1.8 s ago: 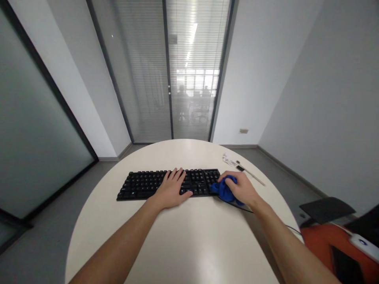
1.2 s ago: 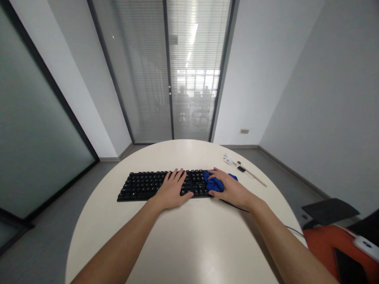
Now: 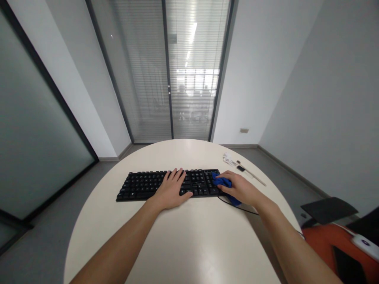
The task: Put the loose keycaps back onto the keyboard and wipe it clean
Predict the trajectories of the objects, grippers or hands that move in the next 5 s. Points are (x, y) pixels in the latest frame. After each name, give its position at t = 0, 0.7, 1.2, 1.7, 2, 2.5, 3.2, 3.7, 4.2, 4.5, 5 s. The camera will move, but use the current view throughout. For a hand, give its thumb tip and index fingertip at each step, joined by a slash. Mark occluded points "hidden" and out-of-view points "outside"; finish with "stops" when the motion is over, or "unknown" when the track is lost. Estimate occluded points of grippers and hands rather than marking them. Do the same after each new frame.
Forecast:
black keyboard: (170, 184) (170, 183) (170, 184) (170, 184) (170, 184) (170, 184) (190, 182) (190, 182) (190, 182) (190, 182) hidden
blue cleaning cloth: (225, 185) (214, 178) (216, 189) (214, 176) (216, 178) (218, 186) (221, 188) (225, 178) (227, 183) (227, 185) (210, 192)
right hand: (220, 186)/(215, 179) (210, 180)/(207, 171) (211, 192)/(205, 186) (190, 174)/(187, 169) (191, 179)/(188, 175) (194, 197)/(190, 192) (215, 194)/(208, 190) (195, 170)/(192, 166) (194, 189)/(188, 183) (192, 186)/(188, 183) (185, 184)/(180, 174)

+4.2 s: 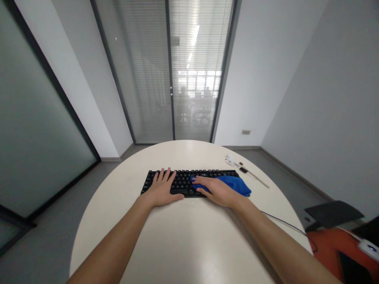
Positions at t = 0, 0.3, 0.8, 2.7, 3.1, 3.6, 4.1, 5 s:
blue cleaning cloth: (230, 185) (231, 187) (213, 193) (180, 250) (178, 209) (144, 260) (210, 204) (224, 156)
right hand: (197, 189)/(191, 184) (196, 187)/(191, 183) (188, 185)/(183, 175) outside/(161, 265) (181, 223)/(173, 206) outside (213, 217)/(198, 208) (220, 156)/(222, 149)

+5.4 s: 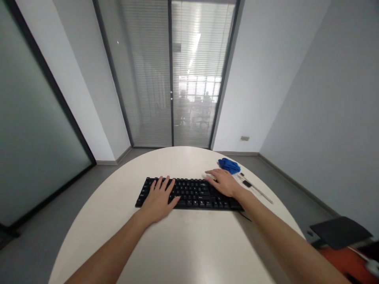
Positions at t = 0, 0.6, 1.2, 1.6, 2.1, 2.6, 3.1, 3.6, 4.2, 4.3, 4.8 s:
black keyboard: (190, 193) (194, 202) (199, 197) (206, 200) (220, 185) (222, 177) (224, 180) stops
left hand: (179, 197)/(175, 180) (178, 217)/(179, 187) (176, 206)/(184, 189) (180, 204)/(185, 190) (180, 205)/(185, 191) (180, 205)/(180, 191) (176, 199)/(174, 186) (182, 198)/(178, 186) stops
right hand: (207, 178)/(205, 173) (209, 212)/(209, 186) (210, 222)/(212, 182) (211, 221)/(218, 188) (215, 196)/(231, 180) (211, 183)/(231, 174) (199, 193)/(204, 178) (193, 198)/(196, 185) unknown

